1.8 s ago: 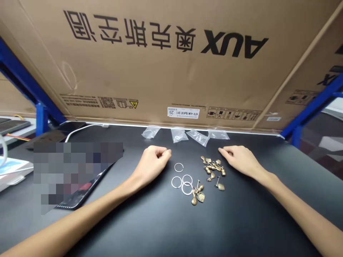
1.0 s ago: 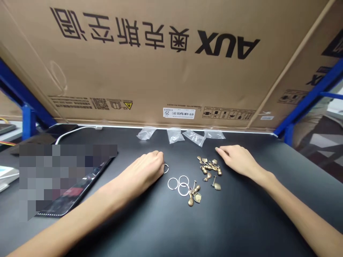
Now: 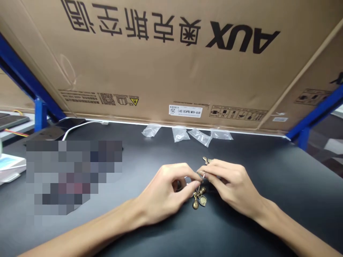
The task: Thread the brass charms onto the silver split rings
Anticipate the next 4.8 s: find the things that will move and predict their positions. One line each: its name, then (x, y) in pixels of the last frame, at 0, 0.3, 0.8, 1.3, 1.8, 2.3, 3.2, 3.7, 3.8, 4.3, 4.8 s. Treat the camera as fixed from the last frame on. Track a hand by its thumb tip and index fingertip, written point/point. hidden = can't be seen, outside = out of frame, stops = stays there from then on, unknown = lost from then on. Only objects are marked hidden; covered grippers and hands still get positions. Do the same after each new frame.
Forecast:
silver split ring: (202, 176) (203, 180) (189, 165) (185, 160) (188, 163) (195, 174) (183, 160) (184, 160) (185, 161) (197, 173) (189, 163)
brass leaf charm with pin: (223, 189) (223, 189) (223, 189) hidden hidden hidden (222, 182) (213, 178) (211, 178) (201, 173) (192, 170)
left hand: (198, 183)/(203, 187) (200, 188)/(202, 197) (186, 171)/(188, 173) (182, 168)/(183, 169) (185, 171)/(185, 174) (192, 182)/(193, 186) (183, 163)/(182, 168) (185, 164)/(184, 170) (186, 165)/(185, 170) (193, 180)/(196, 183) (189, 168)/(189, 173)
right hand: (206, 173)/(198, 176) (205, 177)/(199, 183) (211, 168)/(207, 168) (210, 173)/(205, 172) (205, 171)/(208, 176) (201, 172)/(201, 177) (214, 187)/(210, 187) (209, 181)/(205, 185) (208, 178)/(204, 180) (203, 177)/(199, 176) (212, 175)/(205, 171)

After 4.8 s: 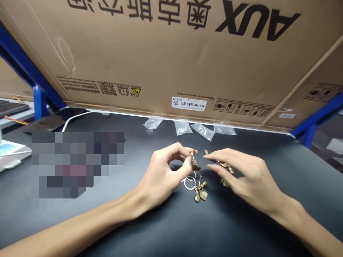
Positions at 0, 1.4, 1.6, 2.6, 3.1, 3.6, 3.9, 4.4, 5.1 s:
silver split ring: (193, 155) (201, 167) (200, 166) (199, 162) (201, 164) (197, 166) stops
silver split ring: (190, 175) (190, 175) (190, 175) (190, 175) (190, 175) (184, 171) (184, 170) (194, 167) (203, 174)
left hand: (193, 160)/(193, 165) (194, 173)/(201, 174) (196, 169)/(198, 173) (199, 163)/(198, 165) (193, 161)/(198, 155) (184, 164)/(182, 169) (179, 167)/(179, 171) (193, 170)/(197, 170) (201, 178)/(201, 186)
right hand: (216, 168)/(208, 164) (212, 172)/(206, 174) (212, 179)/(204, 177) (211, 163)/(206, 158) (210, 165)/(205, 158) (208, 170)/(202, 170) (205, 174)/(199, 172) (210, 168)/(203, 167) (213, 171)/(203, 172)

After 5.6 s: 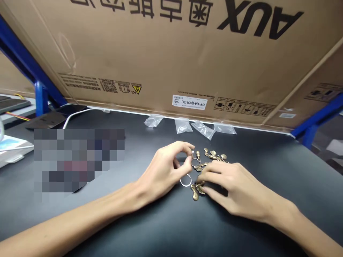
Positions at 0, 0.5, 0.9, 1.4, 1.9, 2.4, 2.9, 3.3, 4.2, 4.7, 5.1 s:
silver split ring: (192, 153) (196, 161) (198, 164) (198, 166) (199, 167) (201, 168) (197, 160) (190, 152) (199, 165) (199, 166) (196, 158)
brass gourd charm: (200, 183) (200, 166) (202, 166) (201, 166) (201, 170) (201, 170) (199, 166) hidden hidden hidden hidden
left hand: (190, 159)/(192, 161) (191, 172)/(193, 174) (190, 174)/(193, 176) (190, 177)/(192, 180) (195, 177)/(198, 184) (196, 178)/(199, 184) (195, 166)/(195, 170) (189, 160)/(189, 162) (193, 175)/(198, 177) (193, 176)/(198, 179) (191, 168)/(193, 170)
right hand: (207, 186)/(199, 187) (207, 167)/(201, 166) (209, 166)/(197, 161) (206, 169)/(203, 169) (201, 174)/(203, 170) (202, 175)/(208, 169) (205, 171)/(202, 167) (228, 153)/(231, 159) (208, 170)/(204, 171) (208, 171)/(203, 170) (217, 164)/(214, 164)

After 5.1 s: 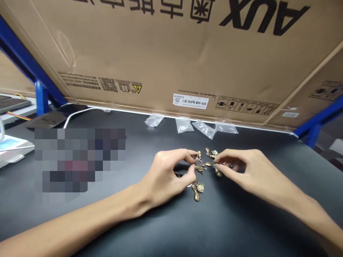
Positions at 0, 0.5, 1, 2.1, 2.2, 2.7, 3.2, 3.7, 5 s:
silver split ring: (197, 158) (197, 158) (198, 159) (197, 159) (195, 155) (196, 157) (203, 167) (204, 170) (194, 155)
round flat brass charm: (200, 187) (202, 182) (204, 178) (201, 168) hidden hidden hidden hidden hidden
brass peanut-shaped charm: (197, 195) (197, 195) (197, 195) (197, 195) (197, 195) (193, 183) (204, 172) (203, 177) hidden
left hand: (192, 168)/(194, 170) (193, 167)/(195, 169) (193, 167)/(196, 169) (192, 167)/(196, 169) (190, 165)/(194, 166) (191, 165)/(194, 167) (195, 175)/(202, 178) (198, 173)/(207, 168) (190, 153)/(189, 160)
right hand: (218, 164)/(215, 164) (203, 184)/(199, 185) (209, 176)/(204, 175) (212, 176)/(206, 174) (207, 182)/(203, 181) (208, 179)/(202, 178) (212, 171)/(208, 173) (216, 170)/(211, 170) (211, 176)/(204, 175)

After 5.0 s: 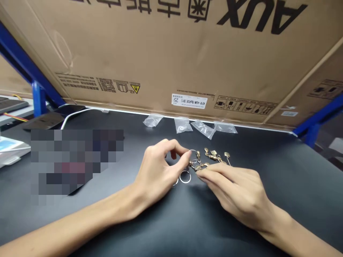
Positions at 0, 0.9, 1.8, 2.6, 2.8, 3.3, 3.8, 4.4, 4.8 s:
silver split ring: (185, 177) (182, 176) (205, 173) (196, 163) (196, 164) (196, 166) stops
left hand: (188, 153)/(187, 160) (181, 169)/(177, 176) (204, 175)/(205, 183) (191, 169)/(191, 174) stops
right hand: (210, 177)/(202, 176) (204, 177)/(199, 176) (210, 168)/(203, 171) (234, 153)/(235, 159) (234, 154)/(229, 154) (235, 154)/(234, 158) (234, 151)/(235, 156) (229, 155)/(229, 160) (230, 154)/(230, 158)

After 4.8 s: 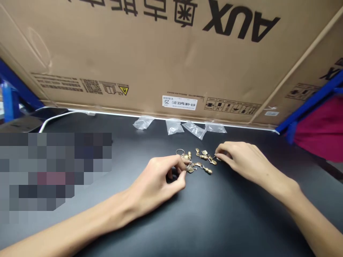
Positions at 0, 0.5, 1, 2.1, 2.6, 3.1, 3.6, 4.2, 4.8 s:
silver split ring: (186, 168) (185, 164) (189, 170) (181, 156) (180, 158) (181, 158) (189, 168) (190, 168) (187, 163)
brass leaf charm with pin: (217, 156) (209, 153) (188, 172) hidden hidden hidden hidden hidden hidden
small brass charm: (213, 161) (213, 161) (213, 161) (213, 161) (213, 161) (206, 156) (193, 167) (192, 168) (190, 166)
left hand: (182, 173)/(183, 177) (180, 170)/(181, 174) (182, 175)/(186, 178) (180, 162)/(180, 166) (179, 163)/(180, 166) (180, 163)/(182, 166) (184, 174)/(188, 180) (184, 174)/(188, 179) (185, 169)/(190, 171)
right hand: (219, 154)/(220, 158) (216, 150)/(212, 153) (196, 171)/(194, 175) (211, 152)/(208, 153) (215, 154)/(213, 156) (210, 153)/(209, 156) (198, 166)/(196, 170) (198, 168)/(196, 172) (196, 174)/(192, 168)

